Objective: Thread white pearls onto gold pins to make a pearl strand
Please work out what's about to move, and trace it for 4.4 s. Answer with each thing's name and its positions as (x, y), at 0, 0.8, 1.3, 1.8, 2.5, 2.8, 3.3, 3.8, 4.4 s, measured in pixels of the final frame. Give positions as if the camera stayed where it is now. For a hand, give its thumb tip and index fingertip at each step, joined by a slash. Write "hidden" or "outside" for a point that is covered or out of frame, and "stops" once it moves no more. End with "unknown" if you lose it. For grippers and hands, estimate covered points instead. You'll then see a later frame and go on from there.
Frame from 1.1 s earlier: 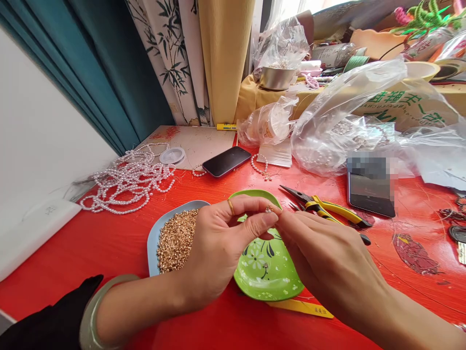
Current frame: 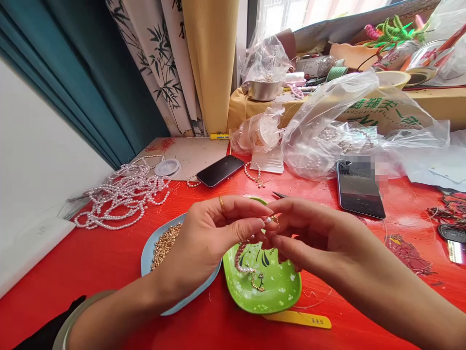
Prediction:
short pearl strand with gold wire: (239, 259) (240, 264) (244, 263) (241, 265) (238, 266) (243, 268) (251, 264) (249, 263) (246, 265)
left hand: (270, 220)/(270, 212) (281, 221)/(286, 230) (279, 223)/(283, 234) (272, 233)/(272, 233) (270, 236)/(266, 237) (279, 234)/(278, 241) (277, 230)/(281, 237) (277, 231)/(278, 236) (268, 233)/(269, 238)
right hand: (277, 236)/(260, 230) (290, 212)/(283, 221) (289, 213)/(288, 222) (286, 214)/(284, 224) (288, 221)/(295, 241) (293, 215)/(302, 237) (292, 213)/(302, 232) (294, 218)/(301, 233) (286, 210)/(289, 225)

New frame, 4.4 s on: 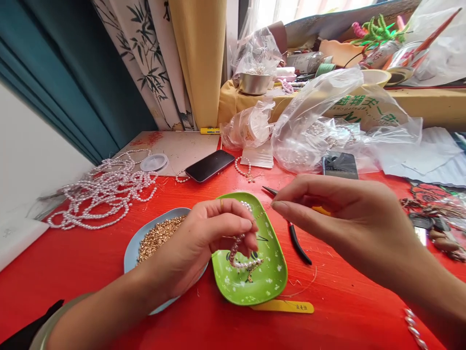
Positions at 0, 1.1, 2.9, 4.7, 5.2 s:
short pearl strand with gold wire: (233, 259) (224, 230) (226, 238) (218, 239) (216, 244)
green floral plate: (248, 250) (248, 250) (248, 250) hidden (229, 226)
left hand: (256, 226)/(256, 230) (209, 188)/(211, 187) (217, 197)/(218, 196) (233, 206)/(234, 202) (235, 213)/(232, 206)
right hand: (274, 202)/(277, 217) (299, 193)/(297, 199) unknown

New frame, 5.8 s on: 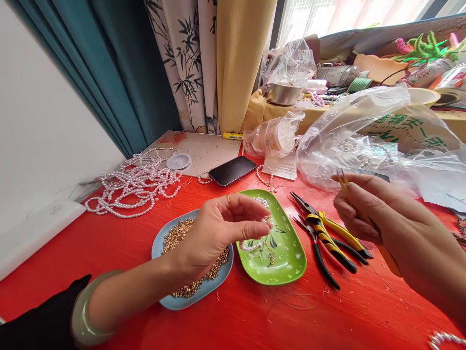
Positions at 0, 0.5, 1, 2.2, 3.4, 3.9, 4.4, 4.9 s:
short pearl strand with gold wire: (248, 247) (268, 235) (250, 239) (238, 246) hidden hidden hidden hidden
yellow tweezers: (370, 224) (298, 251) (297, 246) (295, 249) (295, 250) (296, 253) stops
left hand: (274, 229)/(266, 217) (277, 244)/(267, 229) (281, 245)/(275, 240) (275, 246)/(280, 248) (270, 245)/(279, 248) (264, 244)/(281, 253) stops
right hand: (343, 189)/(329, 193) (300, 249)/(284, 259) (310, 245)/(291, 249) (309, 249)/(302, 268) (310, 252)/(307, 271) (307, 256)/(299, 268) (302, 252)/(297, 268) (304, 255)/(295, 270)

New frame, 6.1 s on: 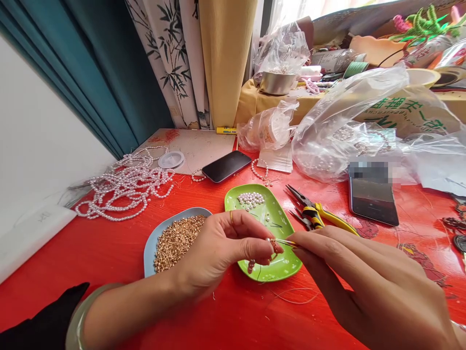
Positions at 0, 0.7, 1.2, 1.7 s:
short pearl strand with gold wire: (253, 262) (248, 262) (244, 261) (263, 266)
left hand: (285, 250)/(272, 242) (280, 244)/(272, 240) (280, 240)/(275, 238) (282, 251)/(277, 247)
right hand: (308, 244)/(290, 249) (309, 246)/(301, 268) (300, 243)/(291, 257) (284, 246)/(285, 270)

